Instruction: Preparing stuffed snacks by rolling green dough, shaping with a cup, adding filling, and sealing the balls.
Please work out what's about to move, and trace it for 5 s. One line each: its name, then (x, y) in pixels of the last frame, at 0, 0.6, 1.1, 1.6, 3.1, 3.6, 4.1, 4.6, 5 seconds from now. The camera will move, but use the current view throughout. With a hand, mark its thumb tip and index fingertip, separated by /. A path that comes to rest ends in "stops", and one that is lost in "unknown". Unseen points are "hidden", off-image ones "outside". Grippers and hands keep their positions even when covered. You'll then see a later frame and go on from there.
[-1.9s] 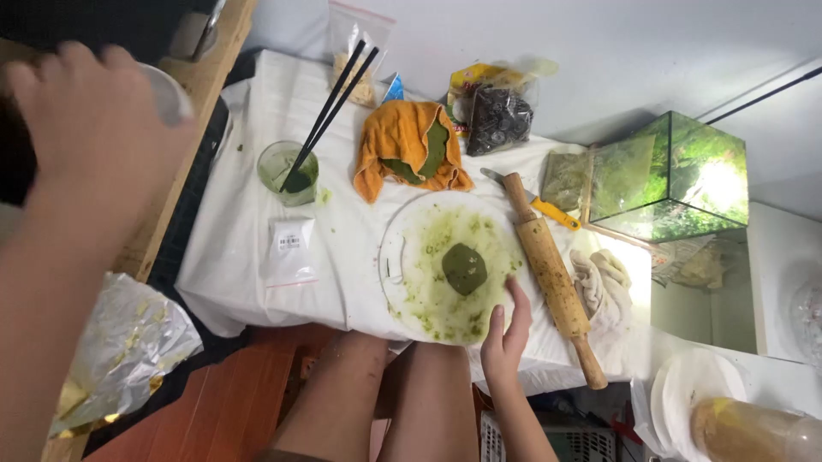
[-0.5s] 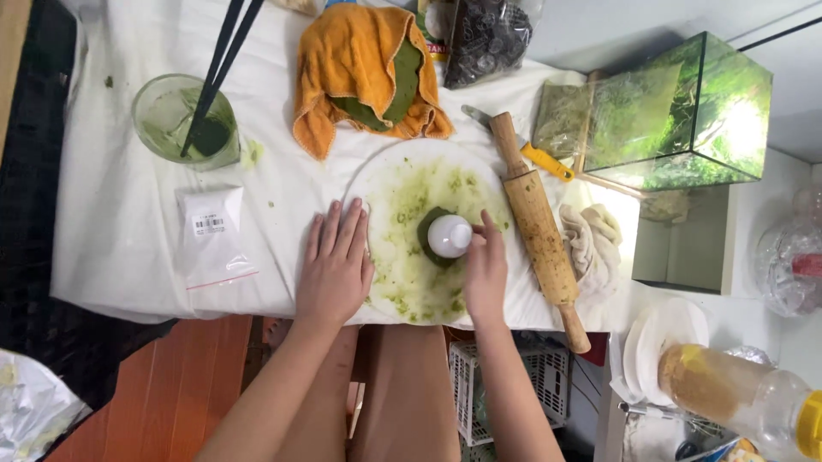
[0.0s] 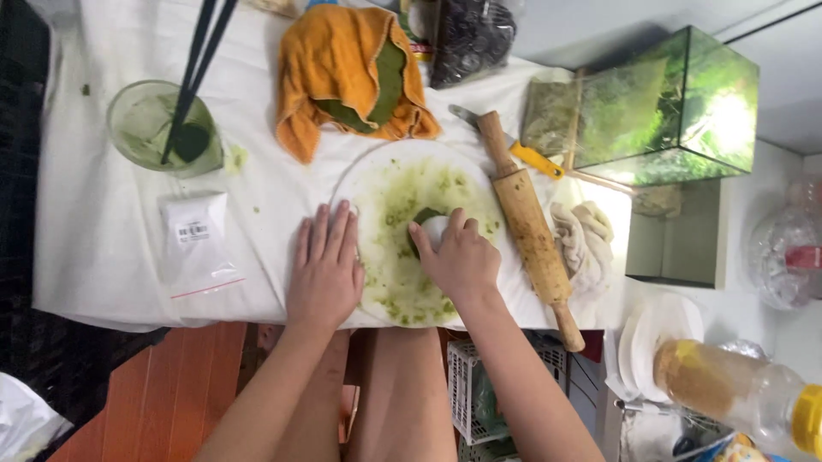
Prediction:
right hand: (415, 228)/(459, 222) (413, 233)/(447, 217) (410, 242)/(437, 226) (408, 232)/(438, 222) (423, 272)/(424, 255) (443, 276)/(444, 266) (405, 234)/(437, 214) stops

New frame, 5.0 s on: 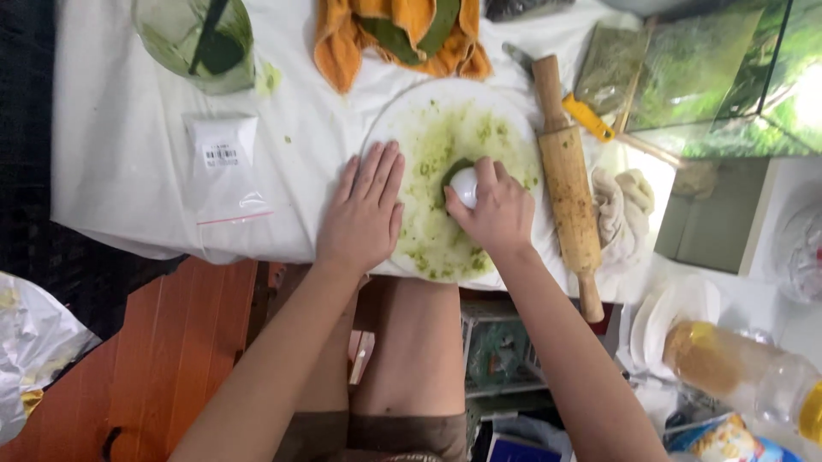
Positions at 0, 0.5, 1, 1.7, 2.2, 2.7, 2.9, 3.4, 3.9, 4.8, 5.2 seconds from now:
left hand: (401, 204)/(396, 153) (451, 211)/(460, 156) (457, 207)/(466, 168) (442, 216)/(463, 158) (424, 232)/(450, 158) (426, 224)/(450, 151) (426, 220)/(450, 150) (441, 190)/(455, 168) (437, 183)/(454, 155) (420, 171)/(447, 139) (417, 170)/(443, 126)
right hand: (448, 190)/(480, 176) (471, 235)/(511, 186) (458, 211)/(510, 182) (478, 217)/(517, 174) (460, 190)/(493, 162) (457, 190)/(488, 165) (457, 195)/(485, 165) (457, 215)/(472, 168) (454, 213)/(476, 167) (451, 219)/(464, 171) (465, 175)/(470, 155)

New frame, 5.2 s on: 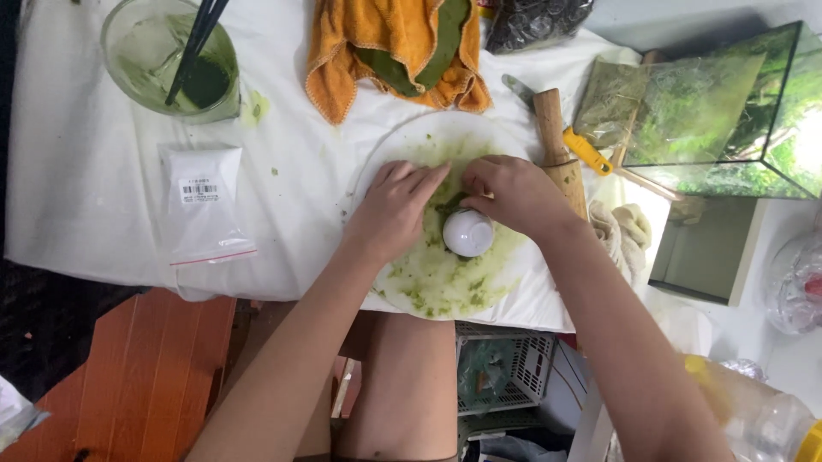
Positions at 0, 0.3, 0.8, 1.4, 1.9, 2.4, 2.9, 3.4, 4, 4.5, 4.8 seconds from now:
small white cup: (467, 232) (467, 232) (467, 232) (467, 232) (467, 232) (467, 232) (469, 233) (475, 236) (471, 236) (480, 140) (456, 159)
green dough trimmings: (455, 201) (450, 196) (502, 223) (506, 227) (531, 250) (492, 266) (487, 253) (505, 274) (468, 279) (502, 279) (485, 270)
left hand: (416, 201)/(445, 158) (417, 201)/(442, 162) (420, 200)/(444, 168) (428, 201)/(449, 176) (435, 197)/(455, 178) (445, 208)/(463, 177) (475, 256)/(502, 229) (471, 260)/(517, 226) (467, 257)/(506, 228) (493, 160)/(498, 123) (467, 191)/(481, 144)
right hand: (467, 206)/(473, 186) (464, 198)/(462, 180) (501, 234)/(498, 200) (503, 245)/(514, 206) (528, 255)/(545, 249) (473, 272)/(506, 235) (481, 261)/(499, 235) (498, 261)/(534, 227) (467, 286)/(473, 270) (499, 274)/(509, 257) (472, 270)/(506, 248)

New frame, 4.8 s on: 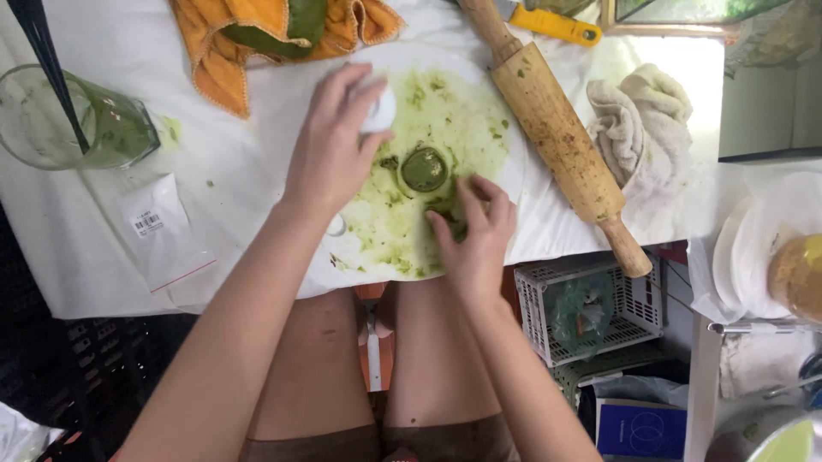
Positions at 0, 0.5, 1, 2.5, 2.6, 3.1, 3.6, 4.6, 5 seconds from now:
small white cup: (372, 105) (340, 112) stops
green dough trimmings: (446, 212) (476, 201) (444, 208) outside hidden hidden hidden hidden hidden
knife with yellow handle: (516, 14) (516, 14) (516, 14) (516, 14) (516, 14) (516, 14) (492, 29) (585, 44) (486, 213)
left hand: (392, 136)/(378, 78) (392, 173)/(384, 175) (399, 201)/(388, 170) (293, 207)/(257, 159) (294, 206)/(258, 160) (310, 211)/(286, 158) (308, 199)/(284, 150) (450, 208)/(434, 147) (423, 206)/(406, 148)
right hand: (434, 216)/(459, 181) (466, 197)/(478, 189) (433, 209)/(443, 199) (349, 34)/outside (335, 52)/outside (520, 184)/(547, 135) (548, 38)/outside (610, 97)/(617, 65) (510, 256)/(510, 235)

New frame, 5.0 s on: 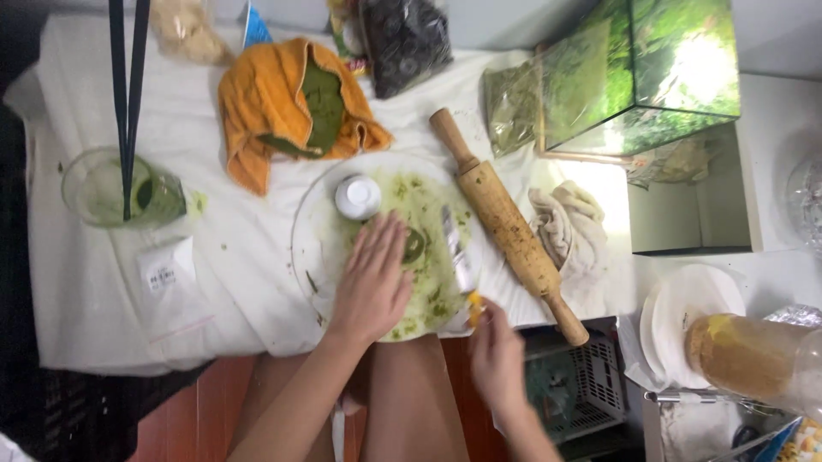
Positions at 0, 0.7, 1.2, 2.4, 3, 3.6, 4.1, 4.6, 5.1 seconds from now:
flat round piece of green dough: (411, 244) (411, 244) (411, 244) (411, 244) (411, 244) (389, 230) (361, 272) (359, 279) (362, 300)
knife with yellow handle: (465, 280) (436, 290) (430, 291) (412, 290) (401, 292) (395, 287) (383, 333) (460, 368) (438, 236)
left hand: (413, 271)/(402, 223) (355, 276)/(345, 235) (353, 274)/(342, 233) (353, 269)/(341, 228) (353, 270)/(340, 229) (355, 267)/(342, 227) (328, 249)/(376, 251) (338, 256)/(387, 251) (335, 276)/(389, 268)
right hand: (485, 317)/(485, 298) (440, 326)/(445, 300) (437, 320)/(440, 295) (416, 319)/(418, 294) (409, 321)/(409, 294) (403, 320)/(403, 296) (393, 373)/(386, 345) (470, 423)/(458, 393) (437, 284)/(437, 263)

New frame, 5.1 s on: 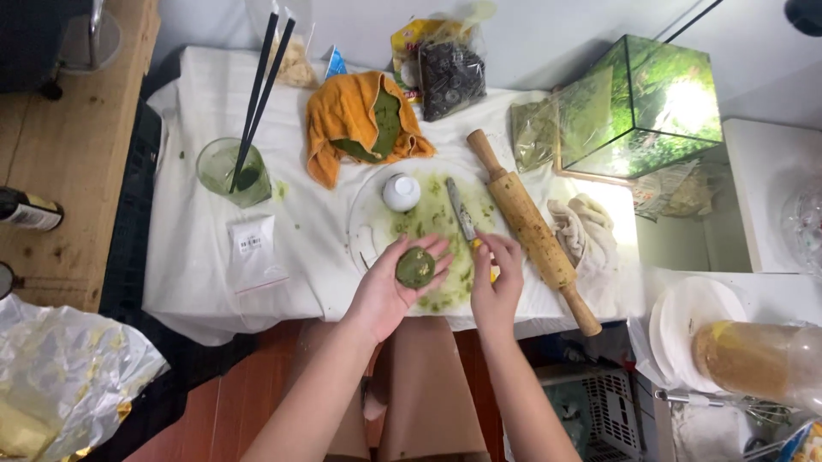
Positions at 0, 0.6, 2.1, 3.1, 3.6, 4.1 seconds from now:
flat round piece of green dough: (415, 267) (422, 280) (430, 275) (423, 265) stops
left hand: (400, 239)/(438, 242) (413, 252)/(447, 246) (423, 278)/(427, 257) (417, 242)/(416, 241) (406, 274)/(406, 252) (412, 279)/(411, 246)
right hand: (476, 256)/(476, 239) (442, 282)/(444, 265) (461, 272)/(448, 264) (446, 265)/(438, 269) (433, 275)/(438, 258) (435, 268)/(434, 255)

